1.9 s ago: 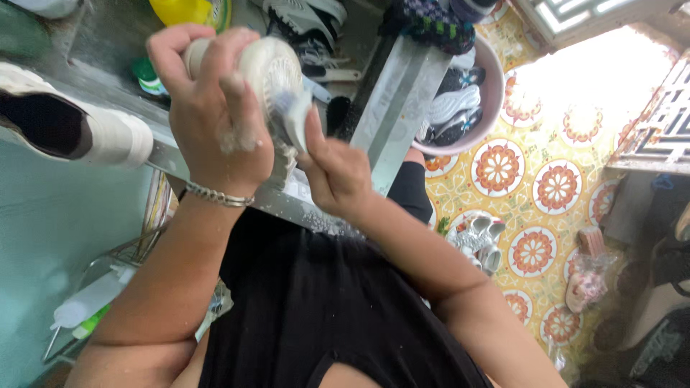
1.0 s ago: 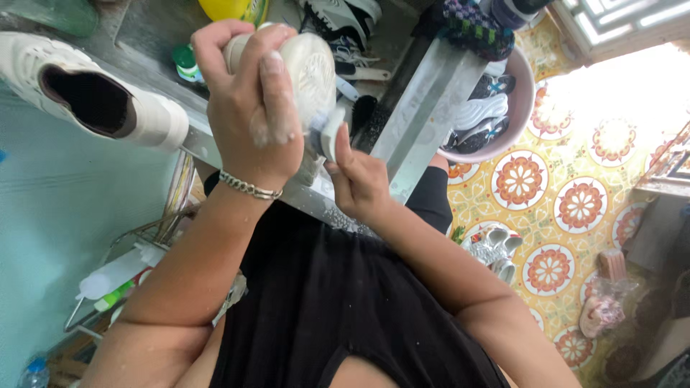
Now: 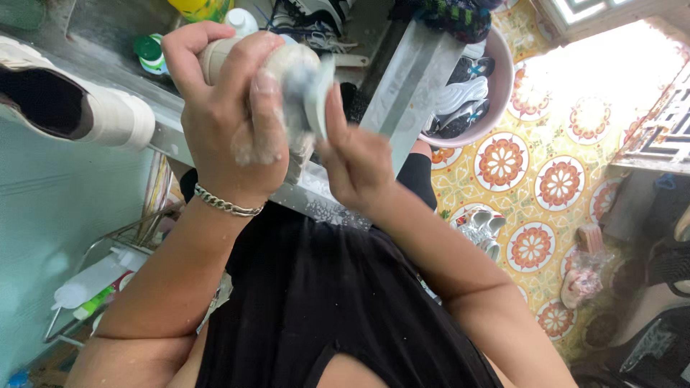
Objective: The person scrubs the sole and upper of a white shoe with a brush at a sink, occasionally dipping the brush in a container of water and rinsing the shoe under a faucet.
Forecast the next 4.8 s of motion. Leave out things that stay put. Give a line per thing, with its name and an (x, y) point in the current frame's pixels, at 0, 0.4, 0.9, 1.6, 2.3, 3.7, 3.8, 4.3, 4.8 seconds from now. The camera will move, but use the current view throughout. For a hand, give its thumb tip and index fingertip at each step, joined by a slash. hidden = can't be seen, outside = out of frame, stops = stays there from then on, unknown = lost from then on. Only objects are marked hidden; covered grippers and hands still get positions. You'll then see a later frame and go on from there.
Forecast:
white sneaker: (282, 78) (291, 85) (285, 97) (263, 95) (244, 99) (243, 155) (238, 154) (246, 149) (263, 147)
white scrub brush with gray-blue bristles: (315, 97) (314, 132) (332, 84) (313, 103) (301, 113) (304, 144) (299, 141) (288, 174) (305, 152)
left hand: (265, 77)/(271, 49) (268, 77)/(276, 44) (279, 84)/(276, 54) (281, 102)/(255, 54) (250, 104)/(221, 67) (245, 223)/(174, 169) (254, 243)/(179, 167) (266, 216)/(252, 170) (279, 210)/(271, 155)
right hand: (323, 140)/(333, 89) (318, 165)/(325, 120) (338, 126)/(347, 75) (327, 141)/(327, 91) (321, 144)/(314, 102) (318, 168)/(319, 131) (315, 169)/(310, 132) (311, 194)/(297, 163) (321, 174)/(312, 141)

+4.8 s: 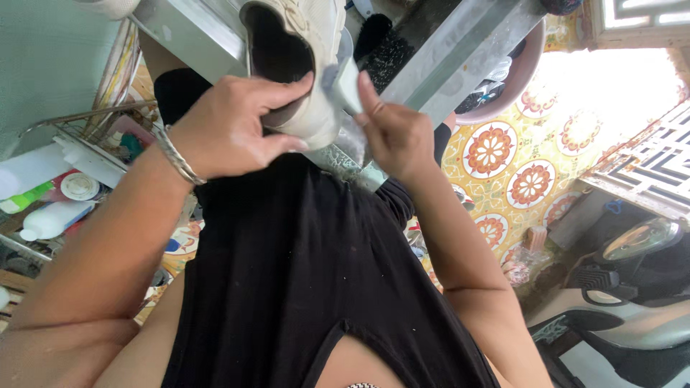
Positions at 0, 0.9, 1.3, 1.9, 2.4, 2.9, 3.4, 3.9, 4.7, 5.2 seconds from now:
white sneaker: (304, 65) (392, 110) (398, 111) (391, 65) (387, 61) (393, 85) (385, 96) (366, 101) (343, 108) (350, 113)
white scrub brush with gray-blue bristles: (345, 86) (445, 88) (432, 95) (405, 110) (417, 97) (425, 84) (430, 62) (418, 71) (485, 89) (458, 106)
left hand: (304, 149)/(312, 78) (395, 144)/(428, 56) (413, 138)/(460, 61) (407, 133)/(447, 60) (398, 124)/(441, 43) (417, 140)/(440, 56) (391, 133)/(420, 52) (383, 92)/(382, 37) (428, 152)/(417, 92) (450, 156)/(436, 112)
right hand: (354, 119)/(359, 75) (442, 112)/(465, 66) (480, 61)/(492, 81) (477, 73)/(480, 64) (472, 61)/(485, 45) (462, 56)/(465, 42) (475, 39)/(470, 39) (420, 91)/(395, 85) (498, 106)/(487, 80) (481, 92)/(467, 109)

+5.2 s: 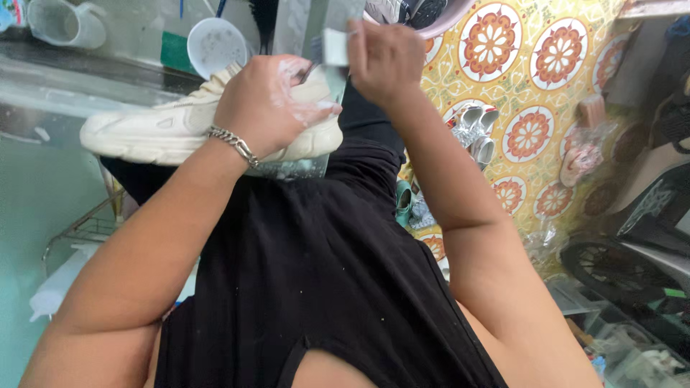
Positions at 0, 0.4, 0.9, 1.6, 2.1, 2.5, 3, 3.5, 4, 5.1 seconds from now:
white sneaker: (210, 124) (202, 130) (210, 145) (199, 141) (253, 143) (185, 132) (248, 141) (242, 142) (235, 138) (214, 105)
white scrub brush with gray-blue bristles: (336, 48) (300, 95) (305, 94) (317, 97) (356, 55) (381, 28) (367, 6) outside (372, 16) (276, 129)
left hand: (342, 110)/(309, 70) (323, 120)/(304, 83) (327, 129)/(307, 76) (329, 144)/(307, 90) (369, 171)/(364, 115) (273, 133)/(228, 64) (289, 159)/(262, 91) (268, 138)/(244, 74) (160, 53)/(208, 92) (275, 166)/(233, 119)
right hand: (346, 21)/(351, 46) (334, 66)/(330, 70) (336, 47)/(342, 60) (342, 62)/(335, 64) (353, 83)/(370, 90) (391, 32)/(378, 49) (302, 96)/(303, 53) (286, 66)/(312, 59) (284, 70)/(310, 71) (299, 150)/(271, 111)

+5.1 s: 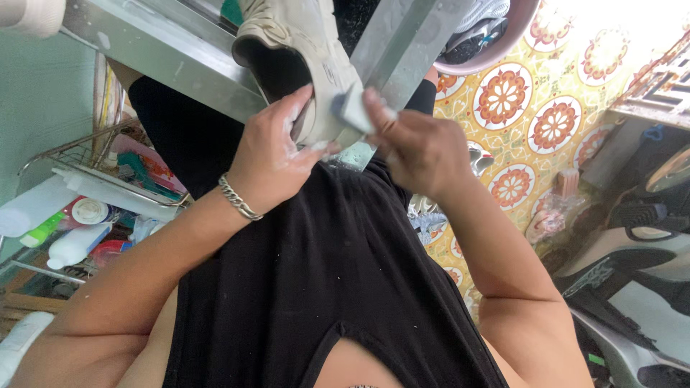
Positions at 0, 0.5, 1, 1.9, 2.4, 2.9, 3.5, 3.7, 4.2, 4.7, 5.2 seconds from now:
white sneaker: (302, 65) (316, 46) (320, 35) (321, 23) (316, 13) (316, 16) (373, 21) (379, 10) outside outside (176, 23)
white scrub brush with gray-blue bristles: (356, 108) (374, 109) (378, 98) (381, 107) (378, 104) (383, 98) (416, 68) (399, 75) (339, 34) (286, 31) (286, 20)
left hand: (337, 145)/(314, 85) (347, 122)/(341, 54) (351, 123)/(348, 52) (357, 128)/(349, 57) (356, 134)/(353, 69) (359, 116)/(367, 100) (381, 98)/(382, 56) (376, 91)/(366, 45) (295, 48)/(287, 29) (218, 23)/outside (208, 169)/(193, 128)
right hand: (368, 136)/(361, 89) (385, 142)/(397, 103) (388, 138)/(400, 100) (386, 144)/(404, 101) (394, 141)/(406, 97) (391, 135)/(412, 90) (410, 111)/(454, 61) (397, 116)/(451, 63) (349, 87)/(384, 23) (310, 68)/(309, 3) (308, 45)/(302, 35)

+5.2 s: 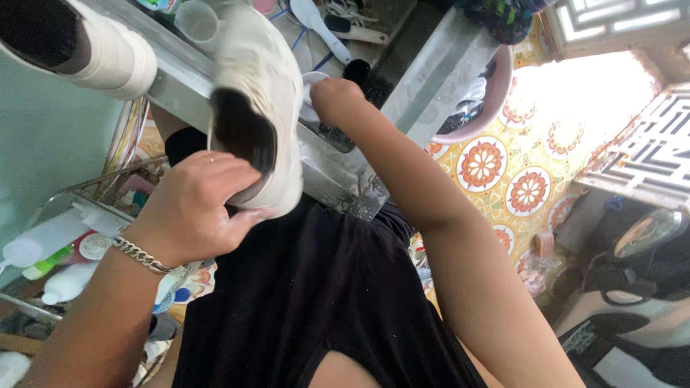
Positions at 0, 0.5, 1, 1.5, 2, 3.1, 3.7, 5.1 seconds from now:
white sneaker: (259, 108) (261, 123) (248, 121) (252, 119) (241, 117) (258, 113) (292, 126) (300, 122)
white scrub brush with gray-blue bristles: (314, 95) (331, 94) (359, 92) (265, 53) stops
light blue round-headed brush: (317, 26) (317, 26) (317, 26) (317, 26) (303, 22) (339, 74) (317, 126) (291, 175)
left hand: (262, 215)/(257, 183) (226, 195)/(246, 177) (254, 147)/(258, 123) (282, 92)/(278, 72) (280, 84)/(275, 62) (295, 95)/(289, 79) (325, 116)/(318, 107) (328, 118)/(319, 113)
right hand: (329, 115)/(324, 107) (325, 110)/(331, 108) (366, 128)/(369, 89) (322, 38)/(334, 36) (315, 41)/(321, 27) (367, 116)/(357, 67) (316, 143)/(322, 120) (330, 171)/(319, 154)

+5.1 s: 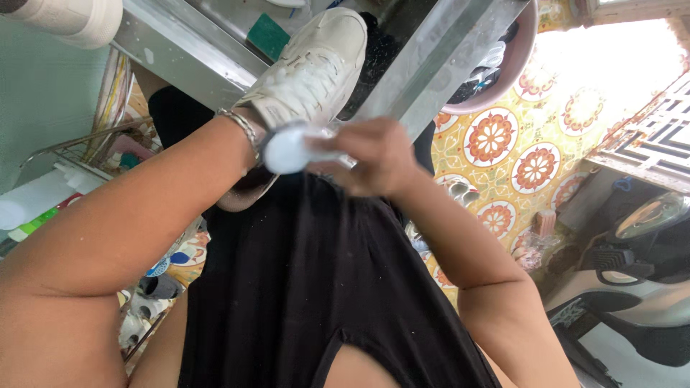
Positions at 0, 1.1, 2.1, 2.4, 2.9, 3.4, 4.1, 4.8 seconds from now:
white sneaker: (304, 88) (279, 94) (284, 77) (283, 80) (286, 89) (281, 78) (225, 64) (268, 73)
light blue round-headed brush: (300, 149) (372, 49) (283, 140) (277, 152) (339, 76) (294, 133) (327, 79) (364, 19)
left hand: (335, 84)/(325, 78) (303, 82)/(307, 93) (290, 86)/(290, 69) (295, 88)/(296, 69) (295, 86)/(300, 67) (280, 88)/(280, 70) (269, 25)/outside (323, 51)/(314, 42)
right hand: (339, 145)/(328, 125) (351, 85)/(369, 57) (311, 152)/(309, 127) (308, 161)/(307, 134) (328, 103)/(337, 79) (313, 134)/(317, 103) (294, 63)/(296, 63) (372, 64)/(381, 12)

